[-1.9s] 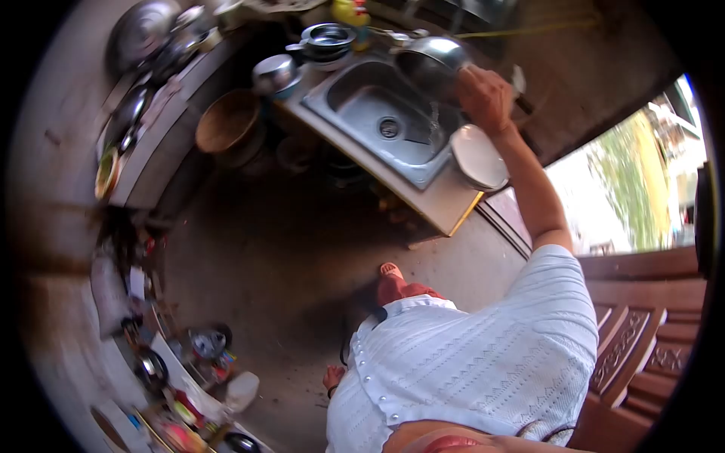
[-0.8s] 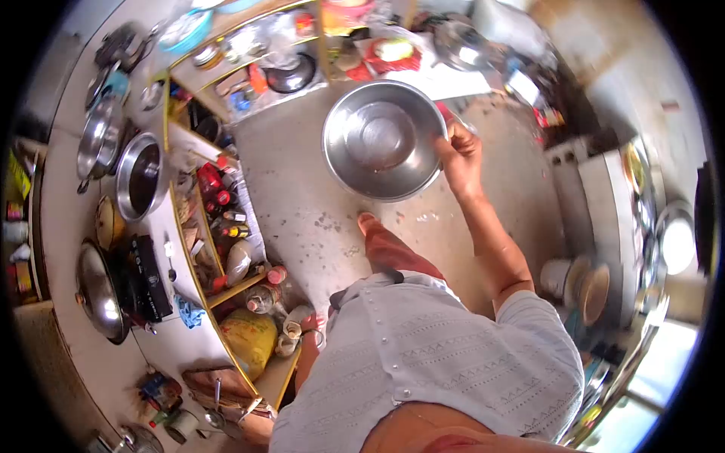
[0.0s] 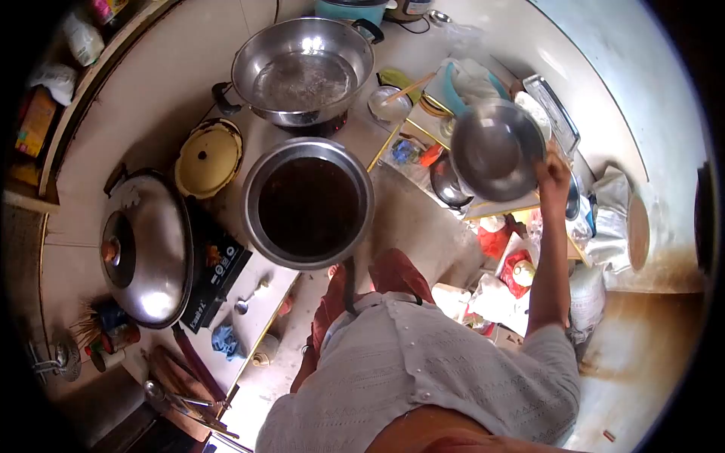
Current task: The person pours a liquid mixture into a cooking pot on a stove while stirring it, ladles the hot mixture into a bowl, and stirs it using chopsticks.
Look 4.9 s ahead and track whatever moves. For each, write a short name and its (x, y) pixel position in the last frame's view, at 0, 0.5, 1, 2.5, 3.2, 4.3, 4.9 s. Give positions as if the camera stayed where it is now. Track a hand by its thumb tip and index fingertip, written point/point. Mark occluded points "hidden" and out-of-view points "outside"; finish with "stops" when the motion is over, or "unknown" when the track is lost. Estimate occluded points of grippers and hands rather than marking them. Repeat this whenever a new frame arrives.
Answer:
empty steel basin: (497, 151) (332, 31) (318, 53) (398, 47) stops
small steel batter bowl: (389, 105) (389, 105) (389, 105) (387, 108) (405, 94) (285, 54) (285, 42)
pair of wooden chopsticks: (409, 88) (409, 88) (409, 88) (409, 88) (432, 84) (349, 77) (335, 82)
left hand: (315, 306)/(320, 310) (360, 296)/(368, 298) (385, 267)/(390, 268) (387, 121)/(381, 122) (400, 105)/(389, 105) (266, 48)/(252, 58) (267, 33)/(253, 44)
right hand: (535, 164)/(536, 167) (335, 25)/(330, 21) (322, 40)/(326, 41) (412, 49)/(416, 52) (458, 63)/(435, 57) (366, 48)/(360, 48) (358, 53)/(351, 55)

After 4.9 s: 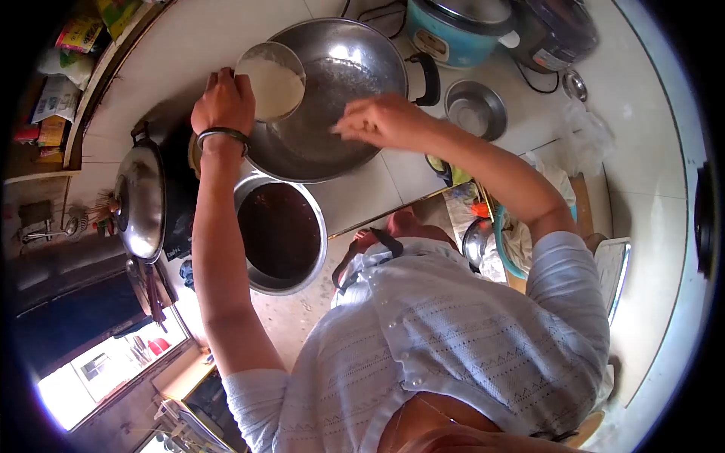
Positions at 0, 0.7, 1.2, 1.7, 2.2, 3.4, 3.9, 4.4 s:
small steel batter bowl: (270, 82) (273, 80) (264, 84) (251, 101) (251, 102) (253, 89) (259, 85) (262, 84)
pair of wooden chopsticks: (349, 130) (378, 108) (339, 115) (356, 133) (352, 138) (362, 98) (359, 94) (351, 103)
left hand: (238, 74)/(229, 79) (239, 70)/(230, 72) (237, 75)/(229, 78) (228, 94)/(220, 97) (227, 93)/(219, 97) (242, 80)/(230, 80) (242, 77)/(230, 70) (239, 77)/(227, 62)
right hand: (352, 131)/(350, 126) (357, 124)/(363, 116) (340, 124)/(341, 120) (352, 135)/(352, 128) (342, 135)/(344, 129) (338, 118)/(344, 116) (339, 120)/(342, 114) (343, 128)/(348, 122)

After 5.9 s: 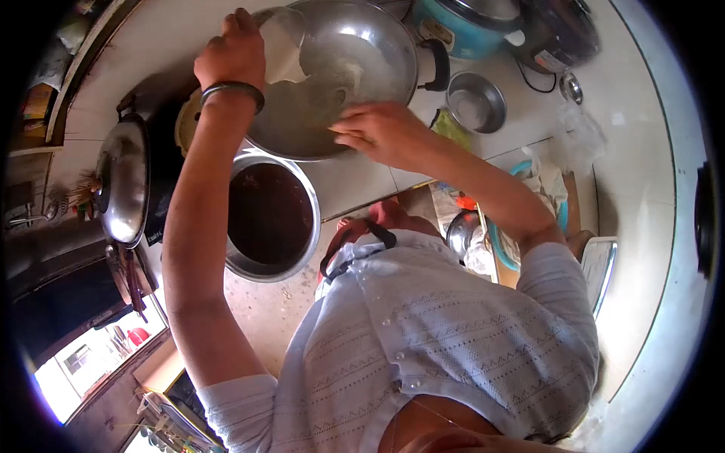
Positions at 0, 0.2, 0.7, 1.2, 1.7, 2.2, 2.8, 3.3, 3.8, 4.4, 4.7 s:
small steel batter bowl: (275, 44) (278, 46) (273, 46) (278, 39) (289, 28) (306, 25) (310, 28) (318, 26) (308, 26) (290, 32) (283, 43)
pair of wooden chopsticks: (346, 130) (376, 107) (384, 89) (391, 71) hidden hidden (351, 115) (341, 96) (366, 71) (359, 78) (354, 91)
left hand: (246, 35)/(236, 21) (246, 36)/(236, 18) (238, 39)/(232, 28) (241, 29)/(232, 20) (261, 36)/outside (269, 25)/outside (266, 20)/outside (272, 17)/outside (266, 18)/outside (247, 20)/outside (242, 32)/(247, 1)
right hand: (352, 119)/(352, 109) (353, 109)/(351, 100) (341, 73)/(350, 79) (364, 87)/(372, 90) (354, 104)/(357, 104) (347, 113)/(356, 107) (349, 111)/(360, 107) (344, 100)/(348, 96) (359, 92)/(359, 89) (347, 95)/(349, 91) (349, 97)/(357, 96)

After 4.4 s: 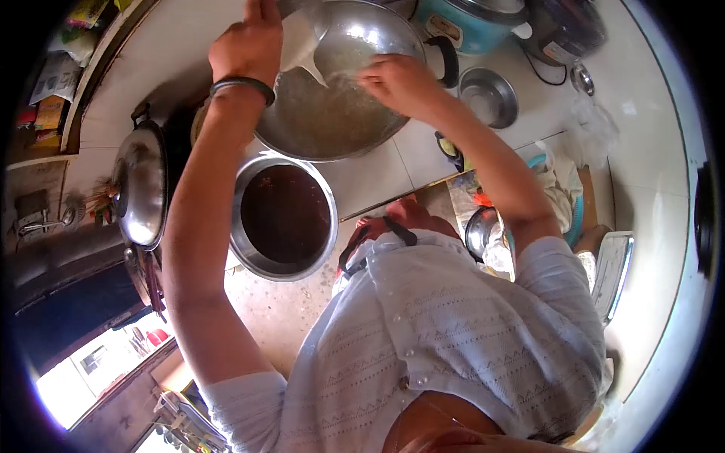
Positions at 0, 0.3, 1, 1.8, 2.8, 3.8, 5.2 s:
small steel batter bowl: (298, 36) (292, 47) (300, 37) (307, 37) (240, 109) (262, 229) (241, 266)
pair of wooden chopsticks: (369, 78) (364, 91) (353, 122) (369, 79) (361, 85) (342, 107) (363, 114)
left hand: (254, 27)/outside (250, 39)/(252, 8) (267, 32)/(264, 14) (275, 27)/(274, 5) (229, 141)/(238, 132) (247, 257)/(250, 240) (236, 297)/(242, 275)
right hand: (358, 96)/(360, 92) (361, 97)/(368, 96) (358, 110)/(369, 109) (371, 81)/(376, 81) (360, 98)/(363, 94) (342, 103)/(345, 96) (369, 106)/(368, 104)

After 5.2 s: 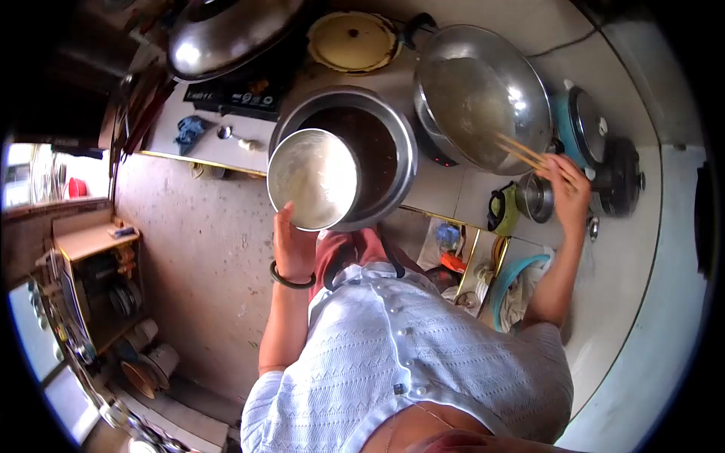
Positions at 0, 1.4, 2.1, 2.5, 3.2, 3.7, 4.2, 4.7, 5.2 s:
small steel batter bowl: (314, 179) (89, 254) (95, 263) (96, 263) (184, 263) (347, 174) (382, 95) (430, 89) (470, 75)
pair of wooden chopsticks: (535, 160) (126, 95) (150, 105) (73, 114) (401, 388) (536, 273) (591, 190) (606, 199) (581, 202)
long steel ladle: hidden (109, 115) (123, 105) (61, 128) (311, 257) (544, 198) (535, 122) (556, 137) (530, 141)
left hand: (283, 208)/(299, 188) (88, 272)/(92, 262) (92, 279)/(96, 270) (92, 279)/(96, 267) (153, 270)/(174, 246) (298, 180)/(317, 159) (345, 113)/(347, 101) (404, 99)/(394, 91) (457, 73)/(425, 56)
right hand: (548, 162)/(539, 157) (115, 133)/(118, 122) (126, 116)/(133, 112) (72, 132)/(72, 126) (374, 347)/(376, 344) (526, 294)/(545, 280) (552, 160)/(554, 154) (574, 174)/(572, 165) (545, 176)/(549, 175)

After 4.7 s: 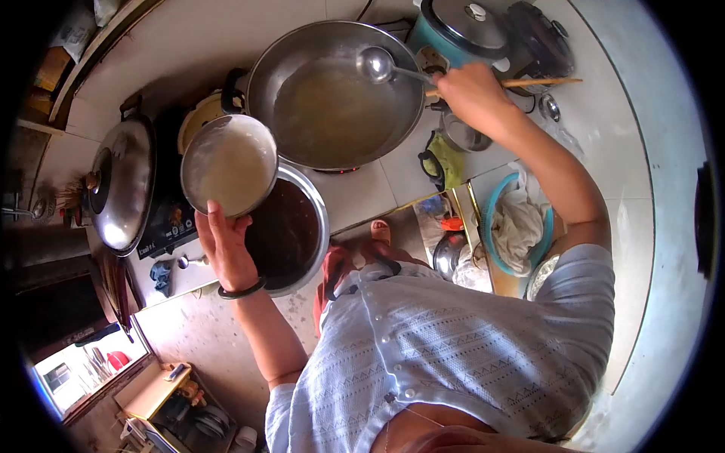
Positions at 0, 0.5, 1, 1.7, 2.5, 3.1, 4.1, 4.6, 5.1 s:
small steel batter bowl: (229, 165) (257, 116) (292, 92) (313, 84) (240, 105) (297, 92) (275, 100) (279, 109) (322, 94)
pair of wooden chopsticks: (507, 84) (482, 110) (544, 102) (573, 117) (423, 131) (506, 59) (516, 100) (525, 100) (576, 103)
long steel ladle: (404, 72) (382, 100) (391, 66) (406, 48) (363, 139) (392, 45) (405, 111) (390, 72) (395, 34)
left hand: (207, 202)/(212, 189) (232, 136)/(220, 134) (284, 96)/(256, 97) (294, 88)/(287, 99) (215, 119)/(214, 127) (275, 98)/(265, 109) (253, 111)/(252, 119) (256, 121)/(251, 127) (298, 106)/(287, 115)
right hand: (452, 90)/(444, 83) (422, 118)/(429, 112) (456, 93)/(454, 77) (483, 103)/(475, 73) (410, 144)/(404, 128) (482, 77)/(473, 50) (451, 123)/(454, 116) (466, 100)/(462, 80) (503, 99)/(496, 61)

